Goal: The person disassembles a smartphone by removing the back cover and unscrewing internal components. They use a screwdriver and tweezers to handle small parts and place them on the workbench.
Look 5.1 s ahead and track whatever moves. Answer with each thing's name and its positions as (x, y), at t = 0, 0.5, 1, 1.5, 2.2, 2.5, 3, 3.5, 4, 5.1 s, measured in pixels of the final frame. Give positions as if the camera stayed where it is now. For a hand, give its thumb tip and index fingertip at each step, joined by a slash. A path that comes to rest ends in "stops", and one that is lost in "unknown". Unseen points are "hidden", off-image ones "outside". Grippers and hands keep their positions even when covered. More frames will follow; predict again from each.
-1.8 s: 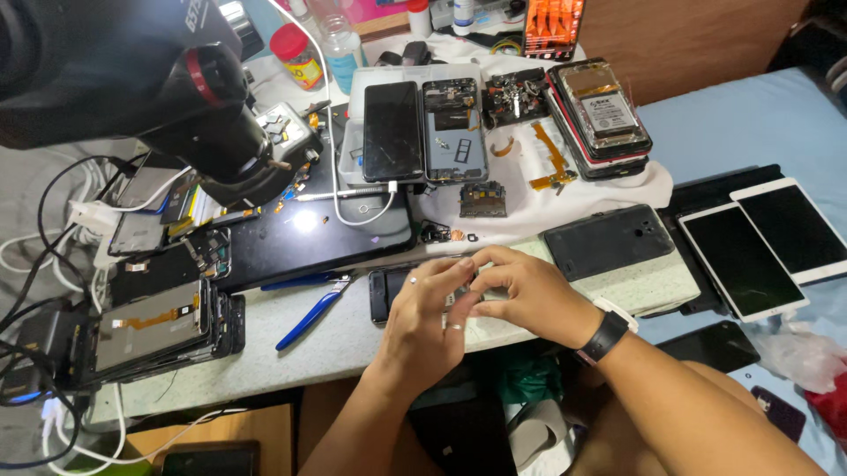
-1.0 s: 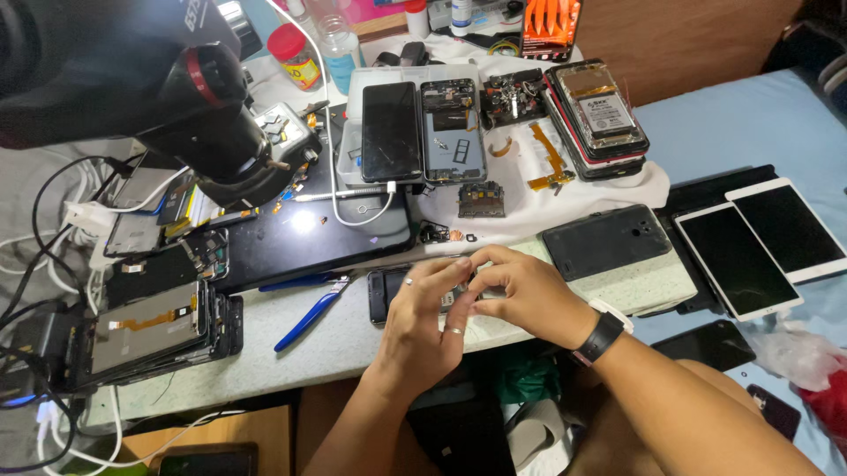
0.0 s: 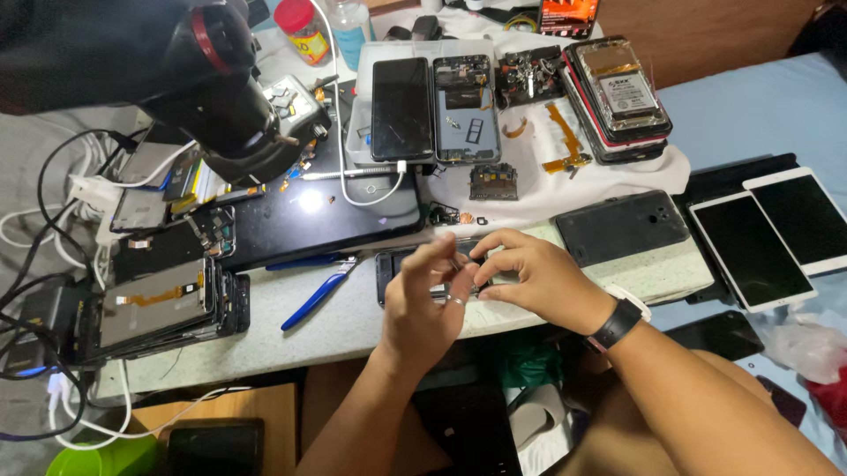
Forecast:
small precision screwdriver with red cap: (458, 260) (448, 256) (442, 251) (471, 260) hidden hidden hidden hidden hidden (468, 262)
left hand: (473, 271)/(449, 235) (464, 263)/(427, 229) (462, 256)/(419, 224) (479, 274)/(465, 240) (498, 286)/(499, 251) (504, 288)/(510, 248) (497, 285)/(499, 245) (501, 284)/(497, 245) (503, 292)/(502, 257) (480, 271)/(453, 234)
right hand: (485, 298)/(479, 285) (483, 290)/(482, 284) (481, 285)/(487, 275) (498, 288)/(486, 270) (490, 288)/(479, 261) (493, 291)/(478, 262) (494, 293)/(485, 269) (491, 292)/(494, 270) (491, 298)/(478, 269) (495, 295)/(483, 276)

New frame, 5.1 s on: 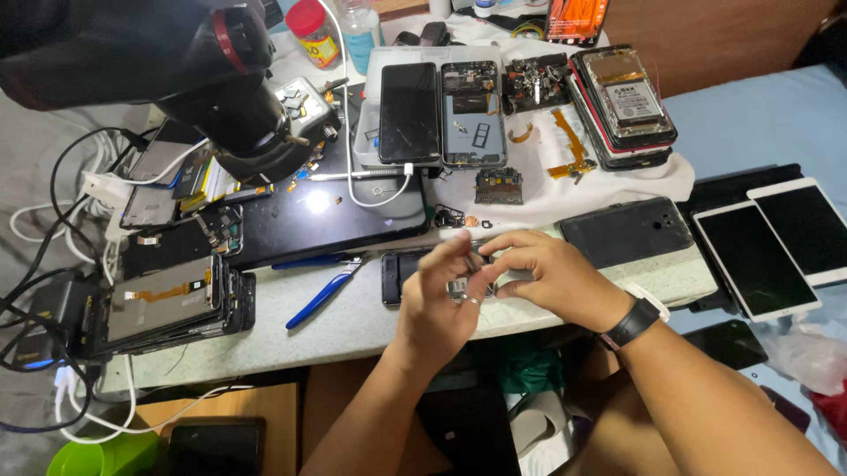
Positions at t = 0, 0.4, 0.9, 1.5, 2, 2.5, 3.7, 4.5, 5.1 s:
small precision screwdriver with red cap: (476, 262) (460, 251) (474, 224) (434, 255) (443, 271) (463, 265) hidden (466, 265) hidden
left hand: (488, 272)/(464, 234) (480, 262)/(440, 225) (501, 226)/(450, 195) (455, 262)/(419, 230) (454, 281)/(438, 253) (465, 280)/(455, 248) (478, 283)/(478, 252) (466, 281)/(458, 252) (473, 281)/(465, 247)
right hand: (502, 297)/(490, 277) (497, 286)/(495, 277) (510, 257)/(518, 244) (497, 293)/(494, 269) (497, 299)/(487, 275) (496, 298)/(487, 276) (476, 298)/(476, 283) (481, 304)/(471, 287) (479, 303)/(469, 287)

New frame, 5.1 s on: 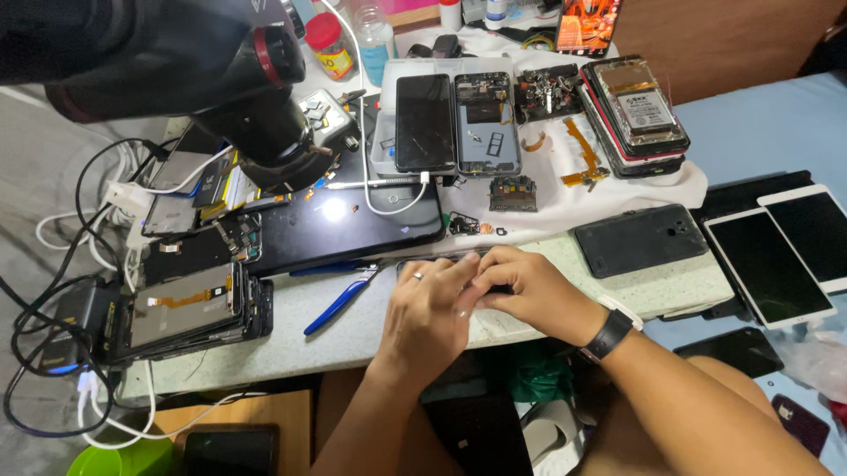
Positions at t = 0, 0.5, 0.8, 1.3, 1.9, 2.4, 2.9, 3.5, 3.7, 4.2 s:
small precision screwdriver with red cap: hidden hidden hidden (457, 277) (426, 272) (429, 262) (425, 267) (422, 267) (420, 272) (441, 276)
left hand: (476, 287)/(468, 253) (468, 290)/(467, 253) (471, 290)/(469, 252) (470, 286)/(451, 257) (451, 275)/(411, 255) (453, 263)/(402, 243) (446, 272)/(408, 249) (439, 273)/(404, 250) (437, 275)/(411, 252) (451, 282)/(434, 258)
right hand: (482, 309)/(472, 294) (481, 309)/(475, 293) (483, 309)/(477, 295) (480, 310)/(475, 297) (478, 291)/(482, 284) (476, 290)/(478, 278) (475, 284)/(469, 274) (474, 287)/(464, 271) (481, 295)/(475, 281) (482, 309)/(470, 291)

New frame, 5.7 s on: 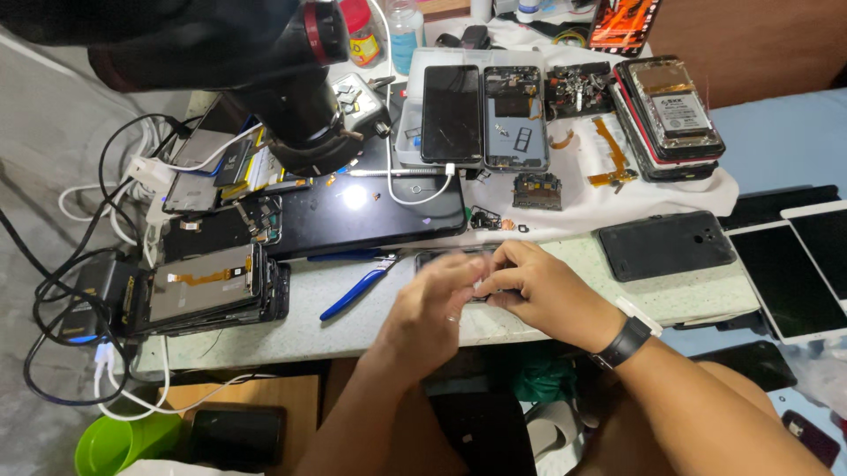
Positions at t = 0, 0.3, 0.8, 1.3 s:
left hand: (479, 287)/(474, 265) (477, 286)/(475, 261) (466, 278)/(455, 250) (467, 281)/(456, 254)

